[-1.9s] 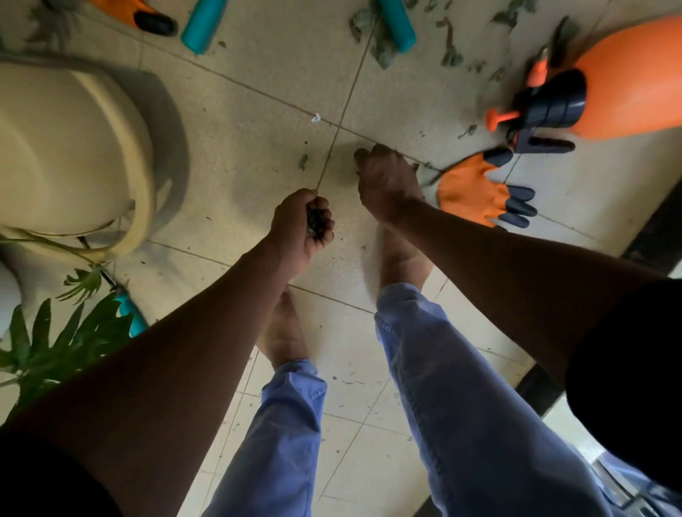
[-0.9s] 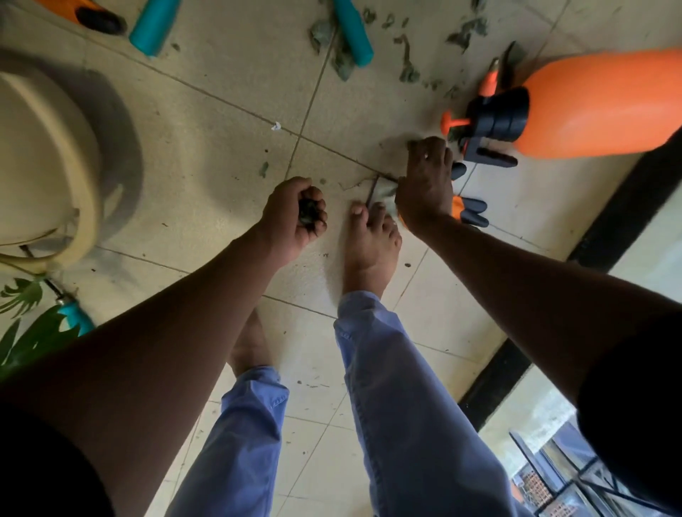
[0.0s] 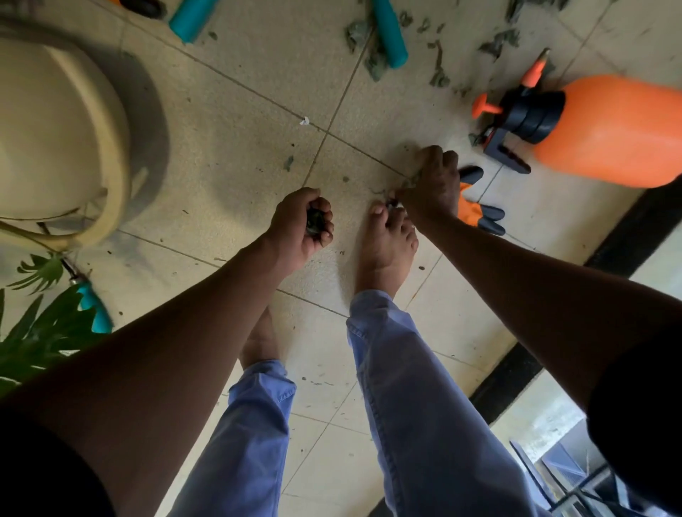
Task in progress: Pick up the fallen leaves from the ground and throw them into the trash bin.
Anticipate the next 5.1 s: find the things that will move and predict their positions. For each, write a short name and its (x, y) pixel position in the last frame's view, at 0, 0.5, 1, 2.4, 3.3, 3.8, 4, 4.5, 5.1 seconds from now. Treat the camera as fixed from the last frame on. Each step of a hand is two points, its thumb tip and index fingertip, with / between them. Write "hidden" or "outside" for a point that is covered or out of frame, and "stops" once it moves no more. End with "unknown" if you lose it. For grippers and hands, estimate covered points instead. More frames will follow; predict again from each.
bunch of green leaves: (314, 221) (303, 238) (296, 229) (261, 211) (508, 145) (556, 138) (561, 147) (573, 77) (608, 65)
orange spray bottle: (607, 130) (607, 130) (607, 130) (607, 130) (633, 119) (662, 108) (678, 115) outside outside
left hand: (318, 197)/(324, 210) (305, 214)/(310, 227) (293, 204)/(303, 217) (254, 185)/(267, 194) (501, 98)/(542, 96) (561, 93)/(603, 94) (560, 106)/(608, 107) (565, 27)/(629, 26) (608, 15)/(667, 15)
right hand: (406, 193)/(424, 162) (423, 179)/(418, 174) (378, 175)/(374, 171) (274, 173)/(278, 177) (525, 108)/(516, 88) (507, 152)/(499, 140) (512, 210)/(506, 211) (491, 148)/(498, 123) (507, 139)/(550, 51)

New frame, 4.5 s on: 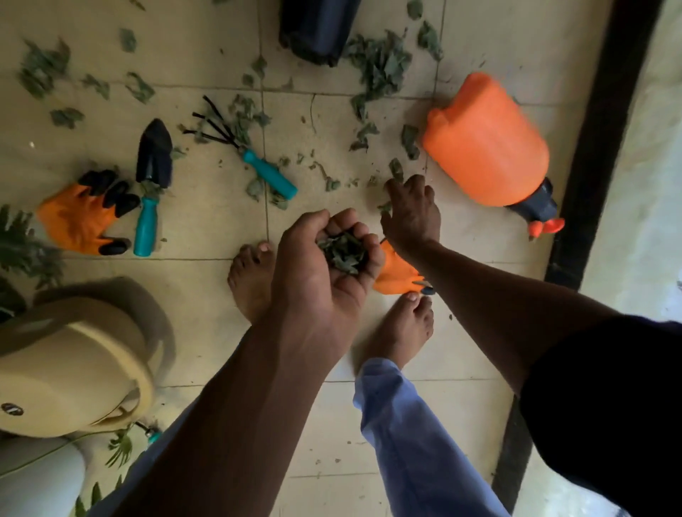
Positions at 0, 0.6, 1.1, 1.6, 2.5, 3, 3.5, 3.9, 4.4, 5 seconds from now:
bunch of green leaves: (344, 253) (359, 240) (354, 234) (359, 232) (352, 224) (338, 205) (339, 198) (351, 210) (340, 198) (316, 187)
left hand: (329, 216)/(355, 219) (351, 199)/(374, 204) (346, 195)/(370, 198) (353, 196)/(379, 199) (349, 182)/(372, 178) (339, 168)/(340, 174) (340, 156)/(345, 167) (344, 167)/(360, 174) (325, 139)/(359, 137) (307, 147)/(337, 163)
right hand: (394, 216)/(391, 194) (405, 202)/(397, 133) (401, 197)/(390, 183) (389, 179)/(397, 171) (392, 207)/(367, 175) (362, 101)/(370, 65) (385, 142)/(378, 141) (420, 138)/(436, 106) (382, 219)/(373, 198) (326, 205)/(311, 201)

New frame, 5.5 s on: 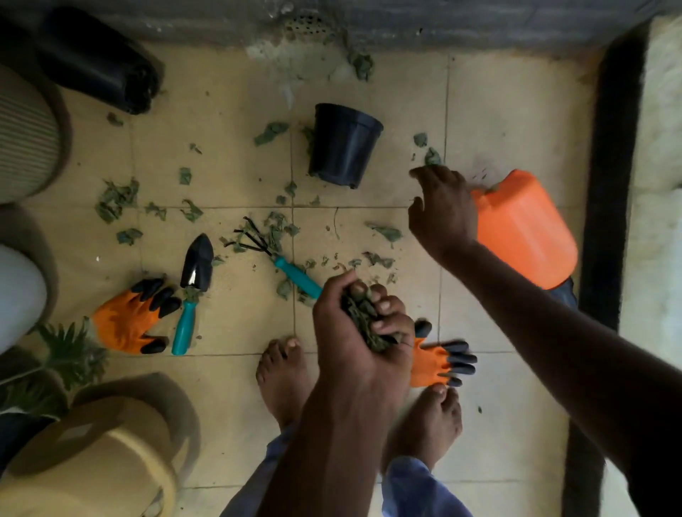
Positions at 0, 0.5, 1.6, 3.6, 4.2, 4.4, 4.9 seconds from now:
bunch of green leaves: (367, 319) (368, 297) (282, 341) (283, 431) (256, 415) (246, 403) (252, 392)
left hand: (369, 272)/(364, 292) (374, 254)/(368, 271) (287, 293)/(290, 311) (266, 365)/(288, 355) (251, 362)/(249, 387) (240, 350)/(235, 376) (246, 342)/(242, 366)
right hand: (429, 203)/(418, 170) (414, 204)/(409, 174) (333, 290)/(327, 261) unknown

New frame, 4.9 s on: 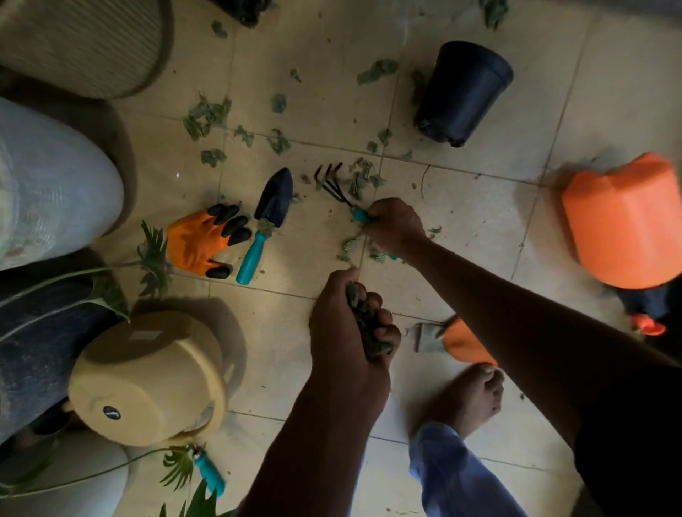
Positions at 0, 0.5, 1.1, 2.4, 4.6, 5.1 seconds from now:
bunch of green leaves: (367, 321) (394, 332) (403, 322) (361, 305) hidden hidden
hand rake with teal handle: (361, 215) (463, 222) (513, 199) (491, 183) stops
left hand: (362, 271)/(361, 293) (393, 280)/(389, 302) (400, 270)/(397, 291) (358, 254)/(359, 274) unknown
right hand: (364, 227)/(363, 220) (462, 235)/(448, 232) (461, 230)/(471, 212) (361, 250)/(352, 239) (408, 218)/(376, 217) (351, 190)/(366, 136)

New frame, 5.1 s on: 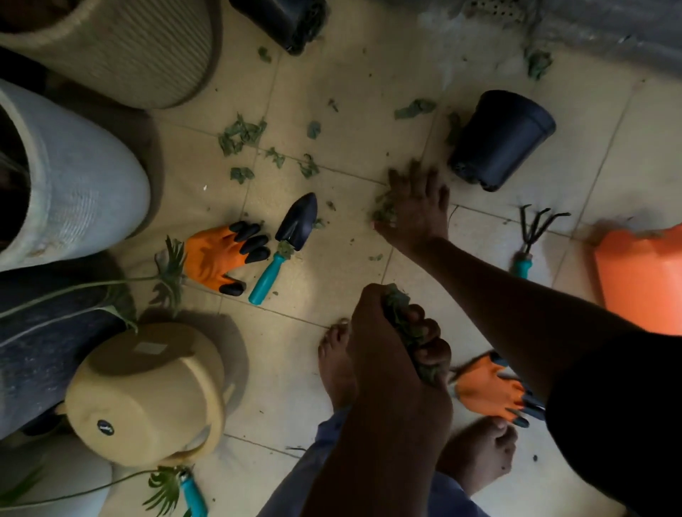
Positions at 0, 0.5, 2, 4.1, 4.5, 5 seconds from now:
bunch of green leaves: hidden (400, 332) (398, 467) (374, 197) (381, 183) (394, 156)
right hand: (378, 222)/(399, 171) (410, 248)/(388, 226) outside (434, 116)/(412, 108) (426, 130)/(420, 128) (411, 149)/(402, 137)

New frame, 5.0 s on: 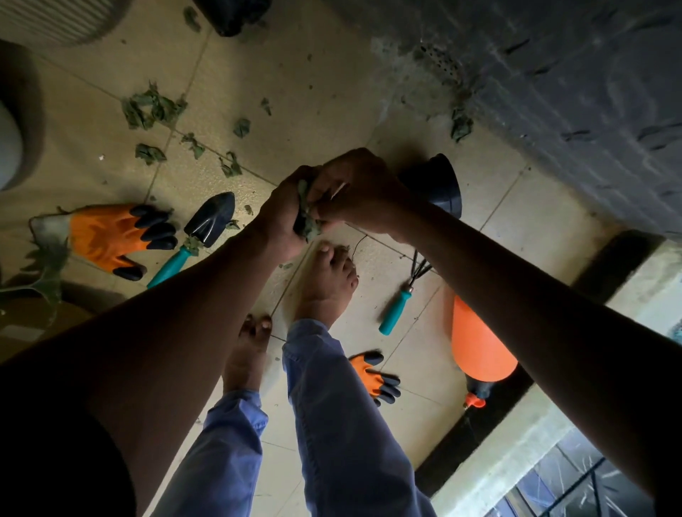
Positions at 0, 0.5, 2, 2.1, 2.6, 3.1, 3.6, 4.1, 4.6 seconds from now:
bunch of green leaves: (305, 211) (316, 189) (355, 168) (351, 173) (306, 224) (201, 283) (161, 323) (172, 323) (180, 322)
left hand: (326, 182)/(317, 193) (322, 166)/(326, 177) (359, 147)/(356, 154) (355, 150)/(352, 157) (314, 191)/(319, 197) (198, 242)/(199, 256) (165, 292)/(156, 305) (178, 293)/(171, 306) (184, 291)/(180, 305)
right hand: (318, 217)/(312, 204) (329, 178)/(332, 169) (458, 128)/(459, 102) (466, 128)/(460, 114) (297, 190)/(296, 187) (190, 282)/(175, 270) (188, 258)/(170, 235) (230, 241)/(244, 207) (236, 216)/(234, 207)

